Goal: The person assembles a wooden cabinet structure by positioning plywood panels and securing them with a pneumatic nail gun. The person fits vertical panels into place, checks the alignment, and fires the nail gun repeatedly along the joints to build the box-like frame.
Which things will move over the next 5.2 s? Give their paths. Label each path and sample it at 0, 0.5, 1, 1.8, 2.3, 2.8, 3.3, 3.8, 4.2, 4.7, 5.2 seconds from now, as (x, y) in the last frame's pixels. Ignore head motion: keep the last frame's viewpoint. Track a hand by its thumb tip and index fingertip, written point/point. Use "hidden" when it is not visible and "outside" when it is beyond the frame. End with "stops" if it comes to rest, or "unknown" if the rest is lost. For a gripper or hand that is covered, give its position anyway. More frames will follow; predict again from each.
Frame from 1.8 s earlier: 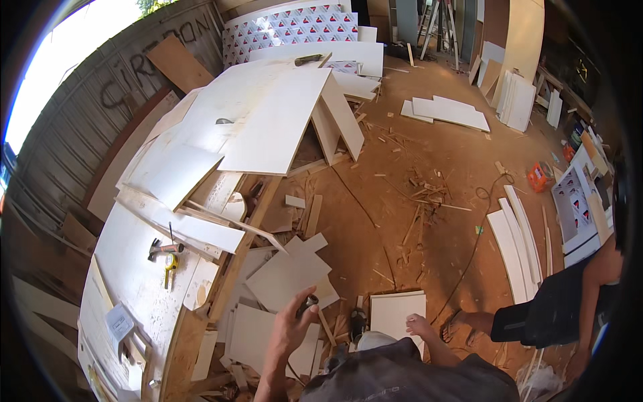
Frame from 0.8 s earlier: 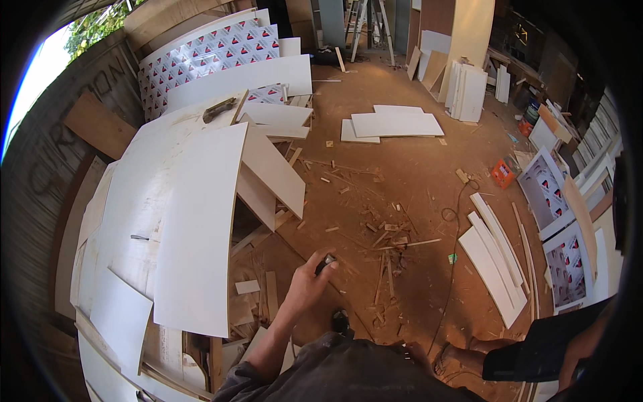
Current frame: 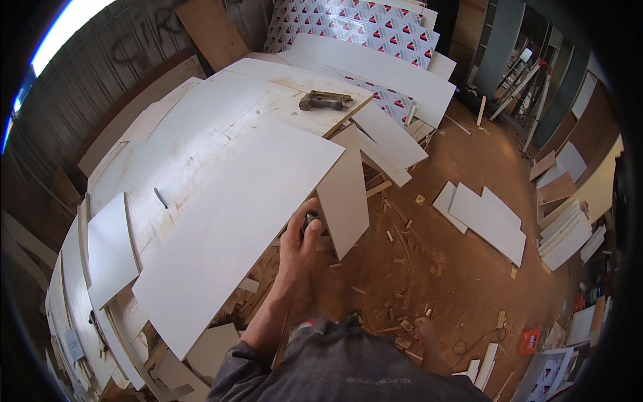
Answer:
pneumatic nail gun: (323, 100) (323, 100) (323, 100) (319, 84) (308, 78) (269, 101) (259, 118) (274, 114) (292, 113) (293, 130) (300, 118)
air hose with metal coupler: (310, 219) (334, 9) (312, 127) (330, 167) (325, 169) (320, 177) (324, 176) (328, 173) (335, 177) (331, 197) (334, 203)
left hand: (315, 219)/(311, 200) (340, 11)/(332, 3) (314, 123)/(307, 122) (333, 159)/(327, 165) (333, 164)/(318, 164) (329, 172)/(315, 172) (331, 170)/(327, 163) (333, 162)/(321, 166) (343, 168)/(334, 173) (340, 191)/(325, 192) (340, 195)/(339, 198)
right hand: (417, 322)/(415, 323) (401, 216)/(398, 217) (334, 116)/(332, 110) (322, 84)/(318, 80) (312, 77)/(314, 91) (284, 95)/(289, 108) (280, 100)/(292, 116) (290, 100)/(300, 113) (301, 113)/(311, 122) (298, 135)/(300, 136) (300, 130)/(296, 130)

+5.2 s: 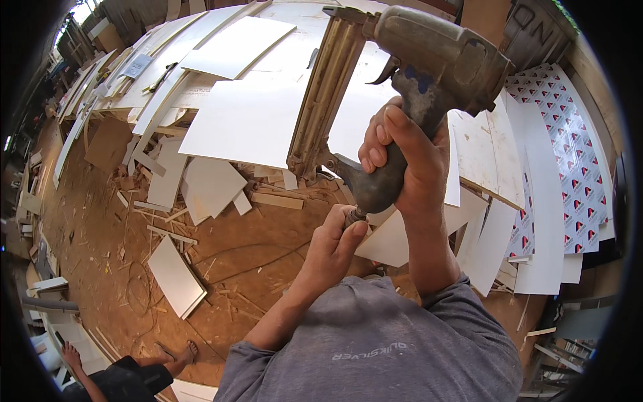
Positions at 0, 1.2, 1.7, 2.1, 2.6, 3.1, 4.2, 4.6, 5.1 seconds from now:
pneumatic nail gun: (407, 100) (416, 103) (530, 167) (574, 191) (554, 164) (482, 142) (483, 157) stops
air hose with metal coupler: (353, 218) (383, 183) (446, 233) (454, 221) (467, 229) (453, 235) (411, 163) stops
long white plywood panel: (271, 126) (271, 126) (271, 126) (271, 126) (271, 126) (271, 126) (324, 134) (322, 125) (275, 76)
left hand: (362, 221)/(364, 222) (399, 215)/(386, 212) (372, 278)/(363, 265) (355, 237)/(351, 233) (343, 220)/(343, 219) (397, 211)/(396, 213) (188, 154)/(182, 158) (168, 139)/(164, 137) (168, 64)/(167, 65)
right hand: (392, 111)/(396, 112) (406, 126)/(410, 119) (526, 166)/(527, 165) (587, 183)/(584, 185) (550, 161)/(552, 160) (481, 156)/(487, 142) (391, 200)/(387, 202) (395, 175)/(398, 179) (427, 82)/(443, 92)

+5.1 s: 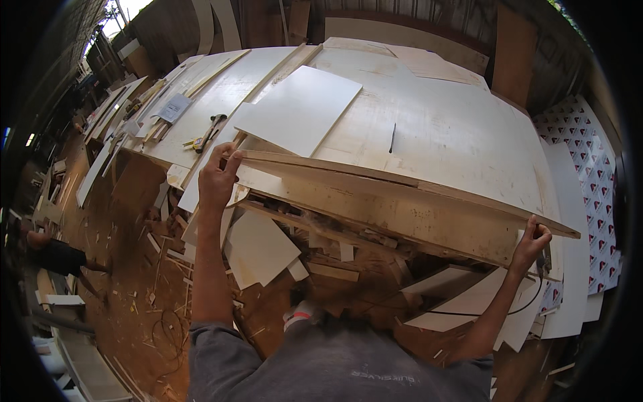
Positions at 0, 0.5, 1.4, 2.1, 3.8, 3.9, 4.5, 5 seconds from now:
long white plywood panel: (397, 201) (386, 168) (381, 200) (396, 196) (396, 190) (395, 190) (413, 190) (425, 202)
small white plywood panel: (299, 109) (299, 109) (300, 102) (313, 86) (312, 66) (310, 66) (322, 76) (352, 81)
left hand: (240, 151)/(234, 148) (235, 115)/(235, 109) (242, 107)/(241, 103) (287, 98)/(287, 90) (261, 84)/(286, 111) (258, 85)/(284, 112) (251, 108)/(281, 115) (257, 106)/(255, 106)
right hand: (532, 216)/(538, 220) (437, 138)/(446, 141) (462, 160)/(462, 170) (478, 153)/(477, 168) (474, 133)/(476, 151) (473, 134)/(475, 151) (464, 129)/(466, 149) (530, 232)/(534, 233)

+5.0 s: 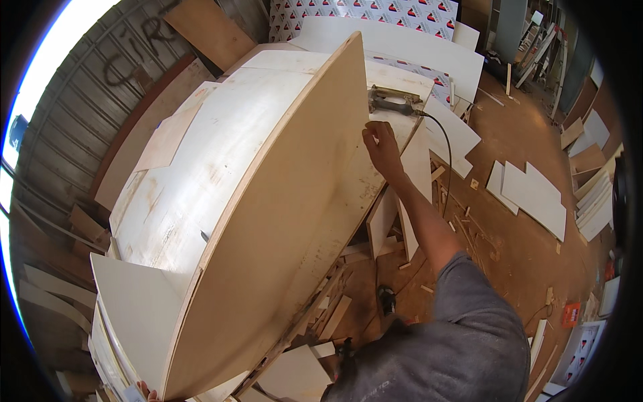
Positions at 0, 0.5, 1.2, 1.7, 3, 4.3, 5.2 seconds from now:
pneumatic nail gun: (394, 102) (387, 103) (397, 116) (423, 309) outside outside outside
air hose with metal coupler: (448, 156) (448, 156) (447, 203) (389, 363) outside outside outside
long white plywood panel: (286, 231) (291, 218) (255, 257) (204, 365) (200, 380) (182, 383) (181, 388)
small white plywood panel: (136, 312) (143, 315) (137, 325) (118, 364) (124, 366) (125, 363) (143, 375)
left hand: (153, 396)/(153, 390) outside (145, 401)/(159, 396) (159, 385)/(164, 382) (158, 367)/(157, 367) (154, 367)/(157, 368) (155, 374)/(150, 370)
right hand: (363, 135)/(368, 127) (394, 116)/(392, 105) (405, 132)/(407, 120) (419, 299)/(423, 290) (322, 398)/(329, 392) outside outside/(241, 386)

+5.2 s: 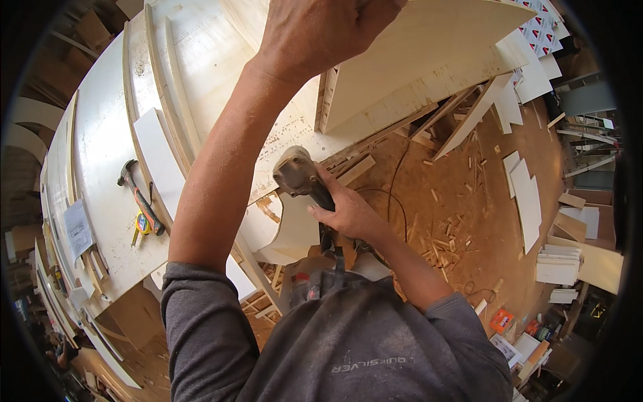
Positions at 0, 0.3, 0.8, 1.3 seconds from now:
pneumatic nail gun: (306, 186) (304, 155) stops
long white plywood panel: (412, 50) (391, 59) (397, 56) (403, 53)
small white plywood panel: (246, 20) (239, 41) (238, 30) (241, 30)
left hand: outside (397, 12)/outside stops
right hand: (314, 210)/(319, 167) (302, 184)/(303, 140) (302, 183)/(307, 140) (305, 183)/(311, 138)

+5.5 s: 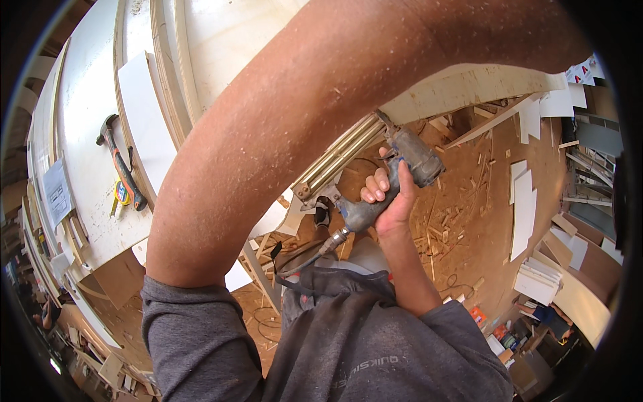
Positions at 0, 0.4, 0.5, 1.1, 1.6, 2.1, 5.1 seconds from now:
pneumatic nail gun: (382, 176) (381, 169) (381, 170) (329, 159) (329, 123) (332, 119) (402, 183)
air hose with metal coupler: (311, 256) (310, 256) (310, 257) (348, 266) (347, 243) (348, 239) (340, 260)
long white plywood panel: hidden (468, 81) (470, 82) (497, 77) (518, 79) (520, 78) (462, 89)
right hand: (406, 162)/(384, 152) (405, 161)/(384, 151) (403, 162)/(382, 152) (307, 184)/(320, 151) (321, 153)/(348, 114) (324, 152)/(351, 117) (415, 177)/(401, 170)

